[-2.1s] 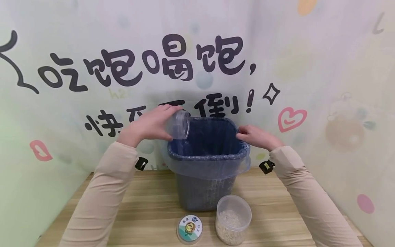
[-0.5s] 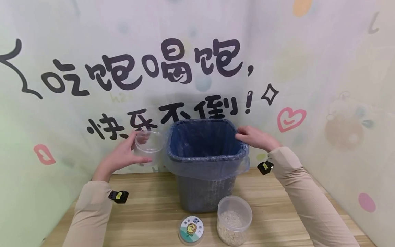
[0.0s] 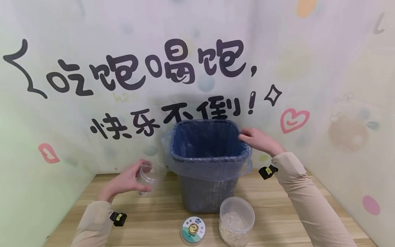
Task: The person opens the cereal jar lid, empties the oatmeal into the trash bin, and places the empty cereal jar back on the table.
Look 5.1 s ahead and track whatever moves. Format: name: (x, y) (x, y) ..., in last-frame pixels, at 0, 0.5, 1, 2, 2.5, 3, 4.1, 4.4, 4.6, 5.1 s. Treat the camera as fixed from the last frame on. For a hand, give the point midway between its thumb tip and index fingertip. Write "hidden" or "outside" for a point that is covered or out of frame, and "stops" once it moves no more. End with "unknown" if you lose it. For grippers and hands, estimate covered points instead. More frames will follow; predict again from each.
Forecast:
small empty clear plastic jar: (150, 178) (156, 197) (162, 207) (165, 210) stops
left hand: (151, 177) (156, 195) (161, 206) (163, 205) (165, 202) (168, 198) (179, 209) (182, 211) (185, 211) (194, 219)
right hand: (241, 139) (241, 139) (240, 140) (240, 139) (240, 139) (240, 139) (243, 182) (236, 203) (234, 210) (234, 214)

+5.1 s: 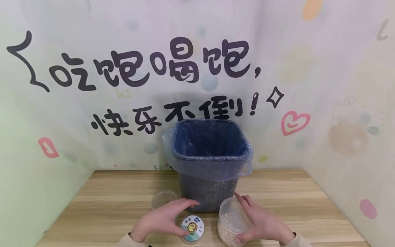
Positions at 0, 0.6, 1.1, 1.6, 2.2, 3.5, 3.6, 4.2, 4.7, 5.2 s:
clear plastic oatmeal jar: (233, 224) (229, 223) (223, 223) (220, 224) (215, 225) (210, 222) (210, 222) (211, 225) (209, 223) (207, 223)
round translucent jar lid: (235, 215) (233, 213) (231, 214) (229, 216) (229, 222) (224, 219) (224, 219) (226, 222) (224, 221) (222, 220)
left hand: (195, 217) (206, 225) (215, 221) (219, 222) (214, 224) (208, 220) (208, 220) (210, 223) (207, 222) (206, 221)
right hand: (234, 214) (232, 214) (229, 214) (227, 216) (224, 217) (218, 215) (218, 215) (220, 217) (218, 218) (218, 215)

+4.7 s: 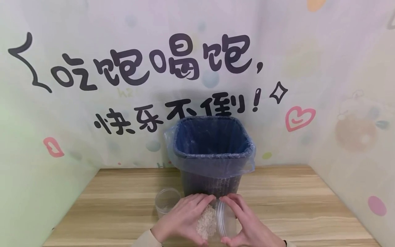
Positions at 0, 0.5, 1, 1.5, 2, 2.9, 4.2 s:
clear plastic oatmeal jar: (211, 221) (209, 220) (206, 230) (202, 230) (203, 229) (197, 227) (194, 222)
round translucent jar lid: (226, 219) (224, 218) (221, 228) (215, 227) (217, 226) (235, 223) (247, 222)
left hand: (210, 220) (208, 219) (207, 225) (202, 225) (203, 227) (193, 224) (191, 221)
right hand: (220, 217) (220, 213) (214, 228) (215, 231) (216, 217) (226, 228) (250, 188)

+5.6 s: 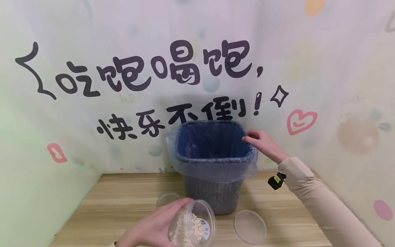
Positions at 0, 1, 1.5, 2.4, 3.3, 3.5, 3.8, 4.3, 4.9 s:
clear plastic oatmeal jar: (192, 224) (163, 207) (150, 184) (158, 134) (174, 124) stops
left hand: (189, 223) (159, 207) (146, 185) (154, 134) (172, 123) stops

